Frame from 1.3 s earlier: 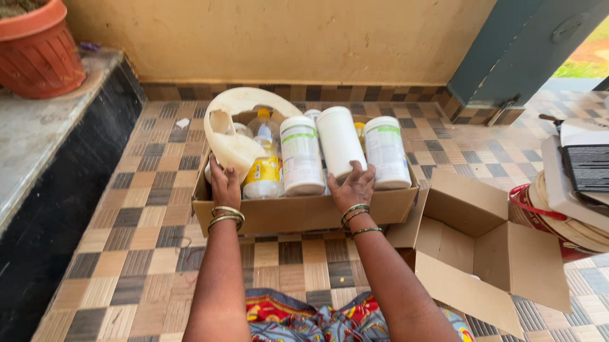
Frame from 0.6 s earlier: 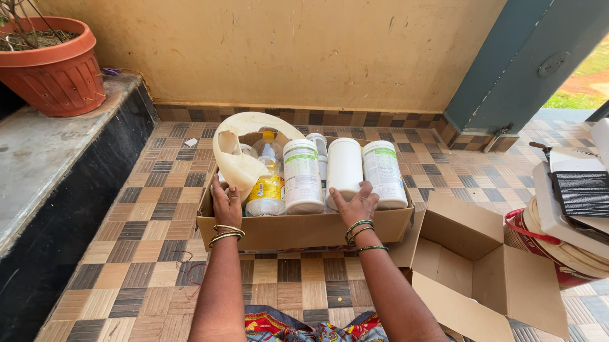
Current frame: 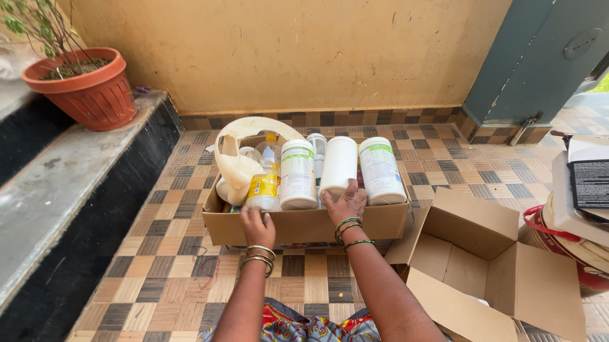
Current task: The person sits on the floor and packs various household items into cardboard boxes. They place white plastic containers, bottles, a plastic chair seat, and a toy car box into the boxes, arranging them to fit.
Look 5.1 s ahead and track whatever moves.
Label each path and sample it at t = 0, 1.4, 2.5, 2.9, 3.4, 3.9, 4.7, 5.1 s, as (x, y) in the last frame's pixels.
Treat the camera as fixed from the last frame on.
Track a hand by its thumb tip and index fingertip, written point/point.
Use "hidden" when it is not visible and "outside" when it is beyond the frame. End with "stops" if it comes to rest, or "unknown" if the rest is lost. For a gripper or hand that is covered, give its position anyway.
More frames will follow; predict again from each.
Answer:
white canister with green label: (382, 171) (382, 171) (379, 168) (383, 166) (401, 160) (380, 170) (380, 167) (383, 166)
left hand: (265, 214)/(260, 208) (361, 195)/(328, 171) (364, 196)/(337, 171) (362, 198)/(337, 172) (362, 199)/(338, 172) (362, 199)/(336, 172) (339, 211)/(336, 179) (342, 211)/(336, 177)
right hand: (324, 194)/(351, 179) (347, 218)/(363, 193) (364, 197)/(397, 177) (385, 183)/(414, 175) (404, 181)/(427, 174) (365, 207)/(394, 179) (366, 213)/(397, 180) (433, 208)/(449, 193)

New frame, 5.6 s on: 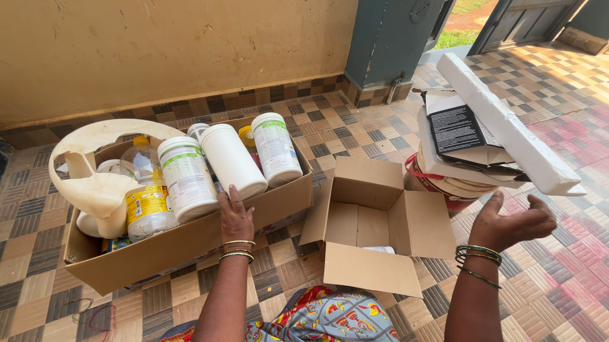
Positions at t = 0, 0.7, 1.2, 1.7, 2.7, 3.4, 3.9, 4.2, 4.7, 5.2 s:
long white styrofoam strip: (504, 122) (502, 114) (328, 122) (361, 147) (362, 155) (376, 188) stops
black and white printed carton: (463, 131) (463, 131) (463, 131) (463, 131) (450, 163) (373, 206) (339, 205) (331, 239) (342, 234) (345, 236)
left hand: (252, 208)/(231, 186) (246, 214)/(227, 187) (372, 208)/(339, 179) (361, 218)/(347, 191) (339, 209)/(335, 197) (342, 221)/(352, 210) (332, 225)/(327, 215) (301, 249)/(304, 233) (311, 242)/(308, 221) (315, 245)/(319, 229)
right hand: (497, 201)/(530, 198) (512, 188)/(547, 177) (371, 238)/(394, 216) (423, 197)/(439, 189) (475, 204)/(476, 193) (428, 241)/(436, 221) (368, 247)/(376, 236) (366, 264)/(374, 233) (350, 258)/(360, 244) (376, 269)/(378, 249)

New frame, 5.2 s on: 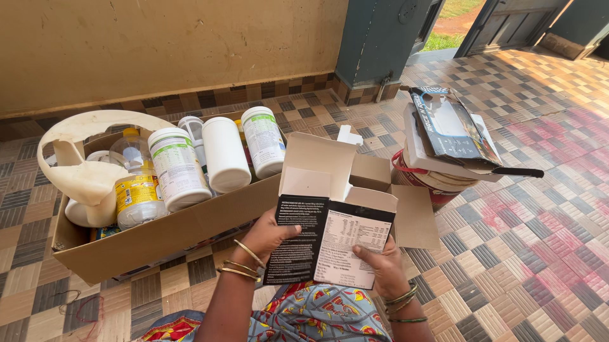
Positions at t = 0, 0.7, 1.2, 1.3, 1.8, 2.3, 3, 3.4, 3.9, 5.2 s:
long white styrofoam strip: (346, 136) (346, 136) (346, 136) (344, 176) (338, 164) (340, 148) (338, 185) (352, 164) (336, 175) (324, 133)
black and white printed carton: (330, 219) (327, 231) (373, 215) (389, 213) (396, 210) (353, 200) (358, 220) (363, 217) (347, 216) (346, 215)
left hand: (302, 228)/(306, 213) (303, 232)/(302, 213) (335, 207)/(330, 199) (341, 201)/(328, 195) (314, 217)/(308, 196) (316, 210)/(313, 194) (348, 224)/(332, 215) (345, 218)/(351, 199) (323, 228)/(303, 201) (320, 210)/(300, 193)
right hand: (359, 250)/(361, 233) (359, 251)/(356, 229) (404, 239)/(410, 226) (416, 238)/(425, 228) (415, 232)/(426, 227) (372, 214)/(378, 210) (376, 224)/(383, 211) (375, 218)/(378, 208) (370, 216)/(371, 213) (352, 237)/(340, 224)

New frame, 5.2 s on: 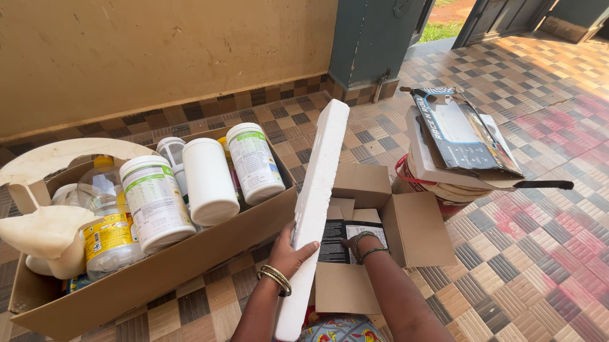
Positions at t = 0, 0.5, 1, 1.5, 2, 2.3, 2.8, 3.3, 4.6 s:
long white styrofoam strip: (314, 215) (317, 211) (309, 198) (286, 196) (291, 187) (238, 194) (180, 206) (173, 198) (186, 197)
left hand: (318, 244)/(294, 222) (323, 238)/(297, 218) (302, 223)/(310, 218) (278, 253)/(317, 231) (304, 246)/(294, 223) (248, 215)/(230, 204) (182, 219)/(156, 218) (221, 199)/(195, 190) (417, 195)/(425, 182)
right hand: (356, 259)/(342, 244) (350, 268)/(342, 242) (339, 255)/(343, 235) (340, 323)/(332, 278) (321, 327)/(336, 278) (284, 326)/(294, 270) (216, 311)/(241, 254) (374, 226)/(385, 205) (455, 174)/(459, 165)

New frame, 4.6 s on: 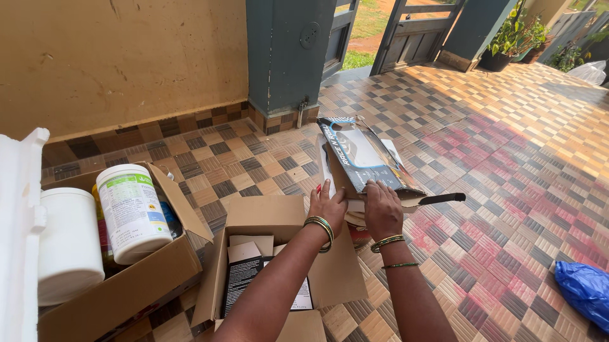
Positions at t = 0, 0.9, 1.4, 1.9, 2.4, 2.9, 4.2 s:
small brown cardboard piece: (336, 171) (327, 184) (289, 218) (289, 263) (289, 266) (284, 270) (291, 278)
left hand: (336, 217)/(344, 203) (314, 197)/(310, 200) (275, 227)/(276, 220) (287, 276)/(284, 274) (278, 298)/(270, 281) (276, 300)/(266, 293) (282, 309)/(278, 302)
right hand: (367, 193)/(369, 185) (345, 203)/(349, 205) (313, 250)/(320, 238) (288, 282)/(288, 268) (284, 298)/(286, 272) (284, 308)/(278, 278) (391, 192)/(382, 200)

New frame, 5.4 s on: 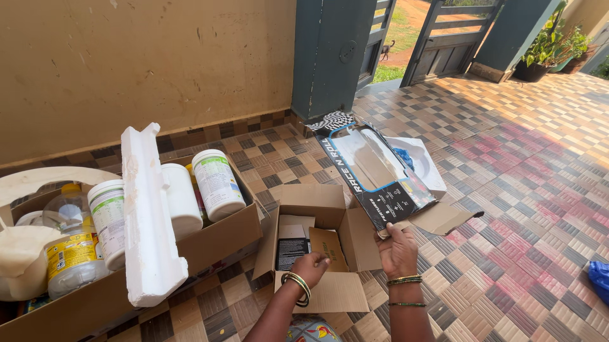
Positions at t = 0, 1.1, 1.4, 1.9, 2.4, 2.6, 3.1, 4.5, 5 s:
Race N Roll toy car box: (371, 171) (326, 231) (338, 233) (347, 234) (334, 254) (340, 268) (338, 242) (338, 236) (335, 235)
left hand: (330, 260)/(326, 259) (309, 255)/(299, 235) (315, 266)/(308, 239) (323, 271)/(317, 242) (299, 277)/(298, 244) (305, 284)/(310, 252) (298, 250)/(302, 226) (297, 204)/(289, 188) (350, 244)/(333, 207)
right hand: (390, 225)/(395, 223) (417, 323)/(412, 299) (407, 311)/(409, 279) (383, 292)/(388, 293) (391, 248)/(407, 215) (355, 221)/(372, 173) (386, 194)/(394, 161) (362, 250)/(363, 233) (363, 235)/(365, 224)

